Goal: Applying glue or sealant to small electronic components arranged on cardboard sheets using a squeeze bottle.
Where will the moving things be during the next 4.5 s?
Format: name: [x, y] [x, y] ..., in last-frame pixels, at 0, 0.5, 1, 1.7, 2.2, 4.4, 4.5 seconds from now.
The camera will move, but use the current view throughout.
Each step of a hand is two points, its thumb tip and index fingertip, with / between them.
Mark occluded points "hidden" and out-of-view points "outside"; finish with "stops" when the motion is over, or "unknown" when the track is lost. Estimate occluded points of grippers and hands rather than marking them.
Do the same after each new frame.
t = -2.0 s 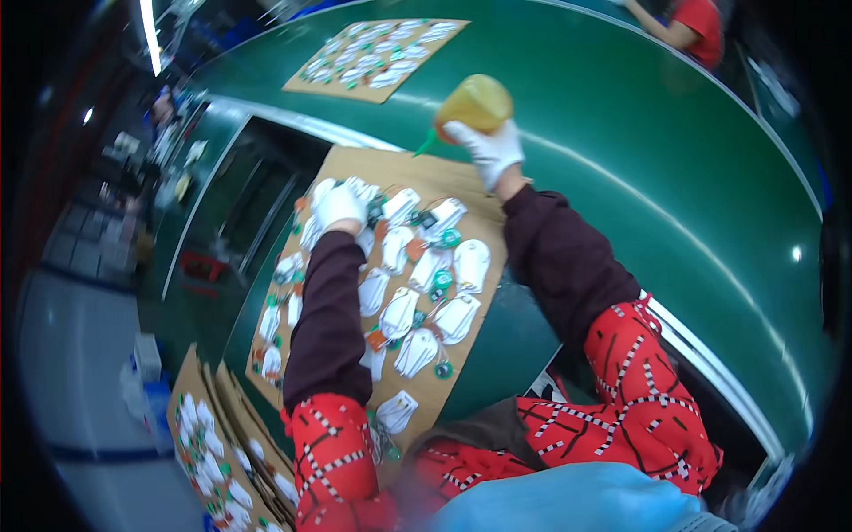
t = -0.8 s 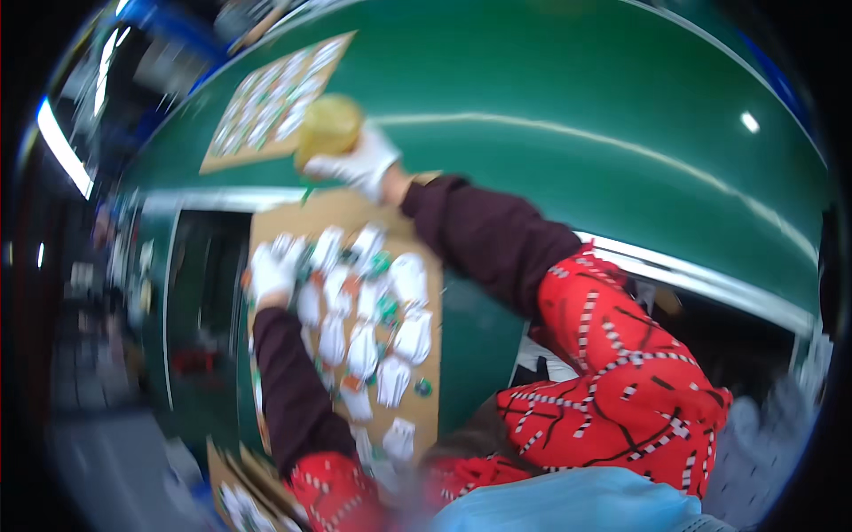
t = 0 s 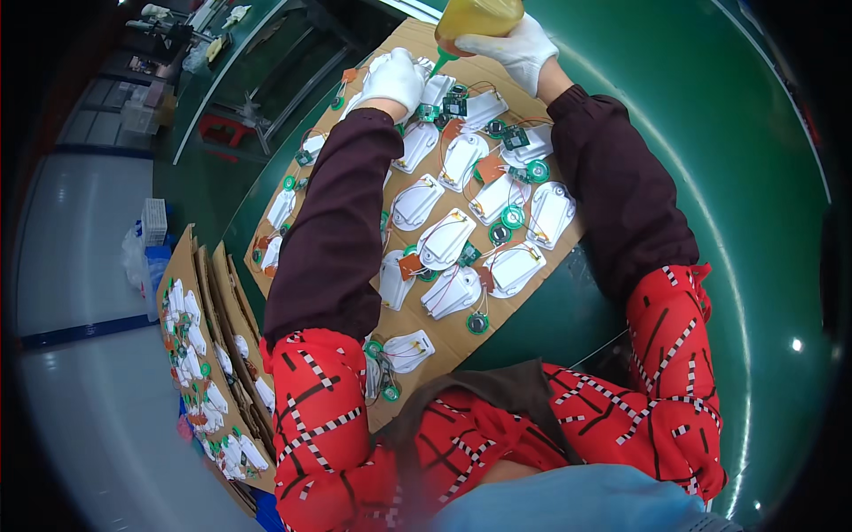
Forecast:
yellow glue squeeze bottle with green nozzle: [475, 19] [475, 18] [473, 19] [467, 23] [474, 18] [457, 16] [455, 17]
left hand: [419, 65]/[405, 64] [435, 86]/[408, 76] [443, 88]/[413, 78] [442, 83]/[415, 79] [433, 89]/[413, 80] [408, 58]/[395, 53] [408, 57]/[394, 53]
right hand: [457, 46]/[466, 1] [453, 49]/outside [456, 50]/[461, 21] [452, 55]/[459, 19] [450, 54]/[462, 6] [439, 36]/outside [437, 38]/outside

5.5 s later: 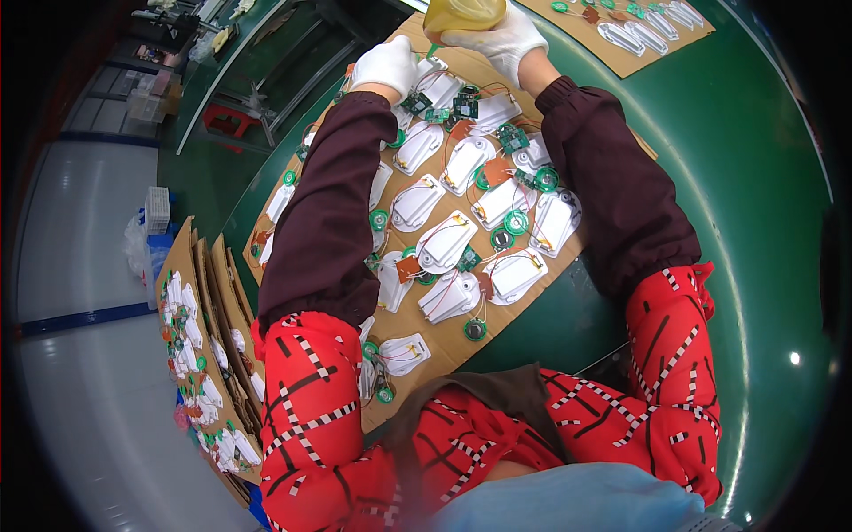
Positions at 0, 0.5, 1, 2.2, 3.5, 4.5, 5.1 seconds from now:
yellow glue squeeze bottle with green nozzle: [463, 13] [459, 16] [464, 16] [469, 12] hidden outside [384, 8]
left hand: [420, 57]/[404, 54] [419, 57]/[409, 52] [421, 58]/[409, 54] [422, 81]/[409, 64] [379, 55]/[383, 48] [375, 81]/[365, 77] [373, 81]/[374, 78]
right hand: [438, 38]/outside [434, 44]/outside [445, 40]/outside [447, 34]/outside outside outside [367, 27]/outside

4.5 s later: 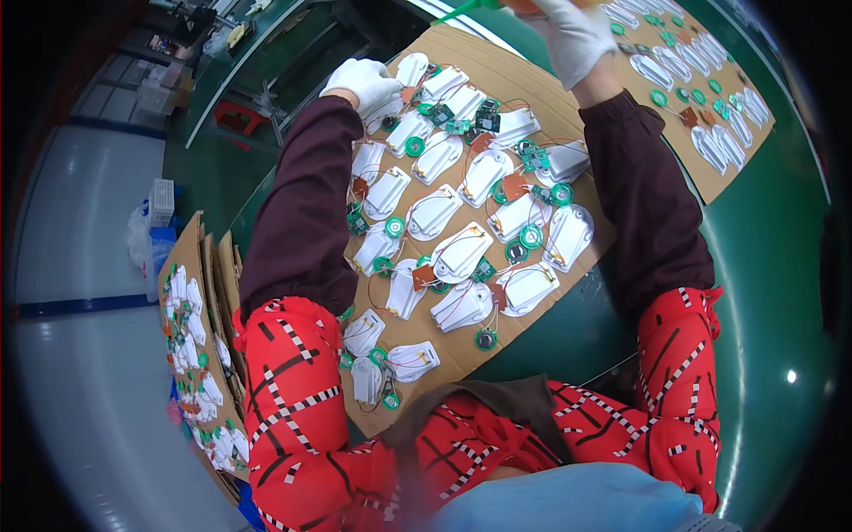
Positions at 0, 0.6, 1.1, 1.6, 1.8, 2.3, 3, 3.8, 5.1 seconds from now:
yellow glue squeeze bottle with green nozzle: [522, 5] [406, 16] [392, 22] [395, 26] [400, 23] [412, 22] [434, 14] outside [283, 436]
left hand: [396, 87]/[386, 82] [395, 87]/[395, 84] [392, 88]/[394, 88] [390, 90]/[392, 91] [393, 94]/[398, 90] [390, 93]/[394, 90] [392, 90]/[387, 84] [383, 88]/[386, 75] [352, 429]/[319, 423]
right hand: outside [395, 33]/outside [384, 45]/[396, 6] [388, 46]/[402, 3] [394, 42]/[402, 4] [403, 36]/[412, 9] [425, 23]/[437, 1] outside [295, 384]/[296, 387]

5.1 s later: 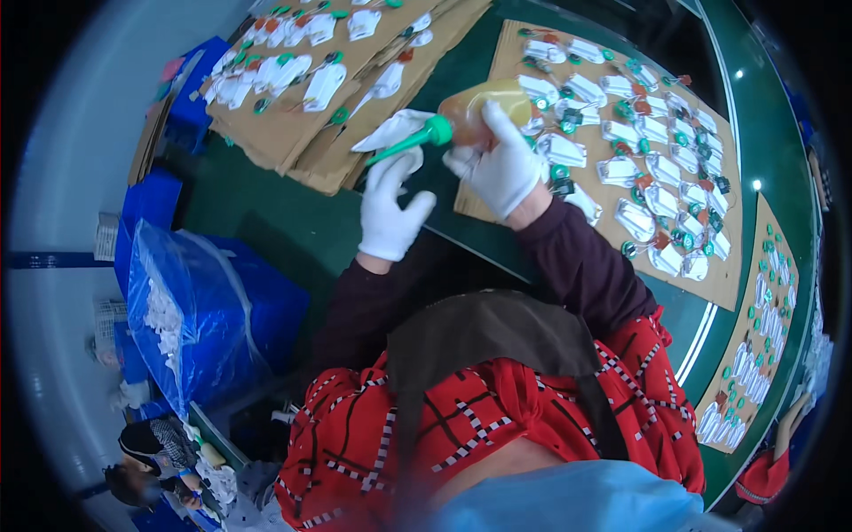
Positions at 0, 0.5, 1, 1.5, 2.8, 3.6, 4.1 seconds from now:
yellow glue squeeze bottle with green nozzle: [479, 112] [436, 105] [442, 123] stops
white wiping cloth: [391, 130] [394, 145] [399, 152] [389, 162] hidden [364, 169] [364, 169]
left hand: [429, 195]/[409, 157] [390, 182]/[382, 174] [400, 172]/[401, 151] [391, 184]/[389, 161] [456, 106]/[457, 115] [489, 118]/[499, 109] [504, 120]/[515, 104]
right hand: [491, 106]/[468, 109] [434, 118]/[444, 110] [460, 151]/[478, 135] [729, 267]/[738, 277] [704, 269]/[707, 267] [711, 258]/[717, 243] [705, 266]/[715, 259]

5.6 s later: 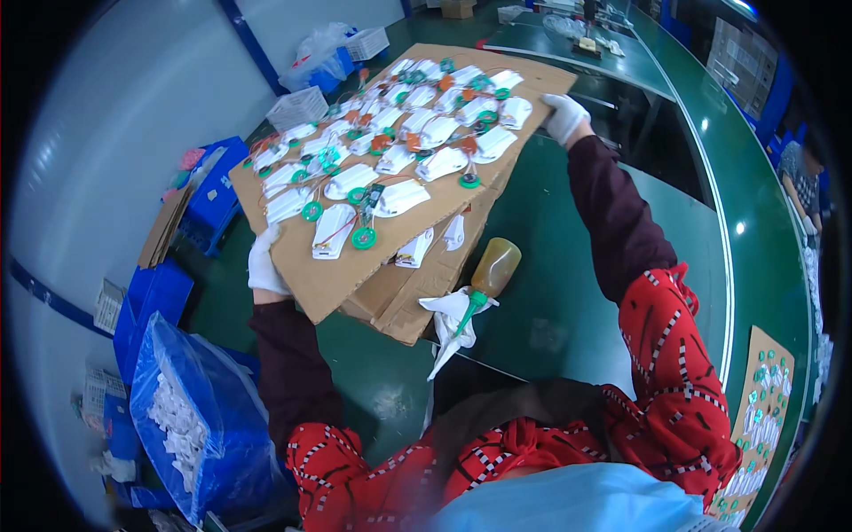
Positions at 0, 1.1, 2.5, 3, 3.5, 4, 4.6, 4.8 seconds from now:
left hand: [262, 245]/[279, 232] [513, 300]/[517, 265] [638, 306]/[648, 283] [637, 305]/[649, 283] [636, 323]/[650, 294] [638, 335]/[653, 305] [643, 331]/[656, 304] [648, 332]/[663, 304]

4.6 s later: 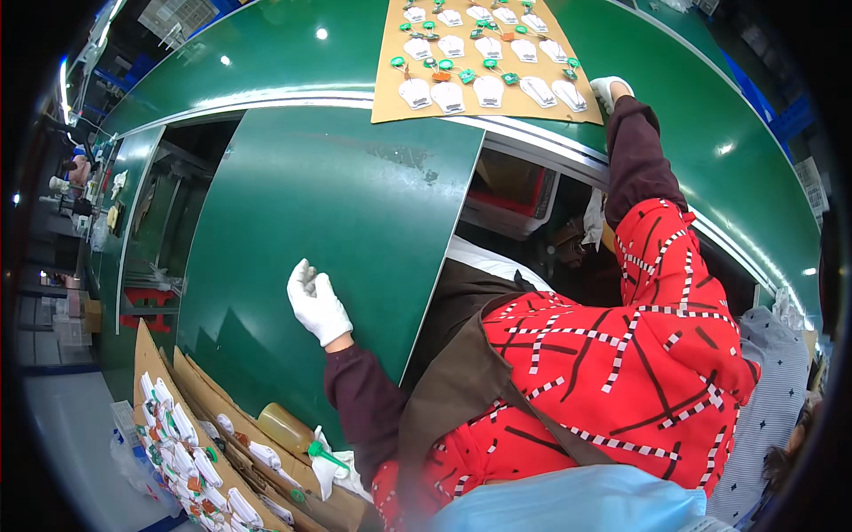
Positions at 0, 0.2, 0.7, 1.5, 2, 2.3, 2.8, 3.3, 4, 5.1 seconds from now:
cardboard sheet with spaced rows of white components: [477, 56] [477, 56] [454, 62] [442, 63] [413, 74] [384, 99] [418, 82] [422, 79] [420, 81] [459, 41]
left hand: [320, 275]/[303, 261] [320, 272]/[303, 257] [318, 267]/[302, 253] [317, 261]/[304, 249] [323, 253]/[308, 241] [318, 248]/[304, 238] [346, 205]/[326, 196] [362, 205]/[344, 196] [374, 190]/[346, 187] [504, 222]/[484, 216]
right hand: [589, 85]/[594, 94] [574, 90]/[580, 103] [544, 98]/[549, 111] [525, 103]/[517, 101] [474, 131]/[472, 127] [431, 168]/[435, 165] [448, 184]/[446, 189] [502, 75]/[488, 68] [532, 29]/[537, 28] outside

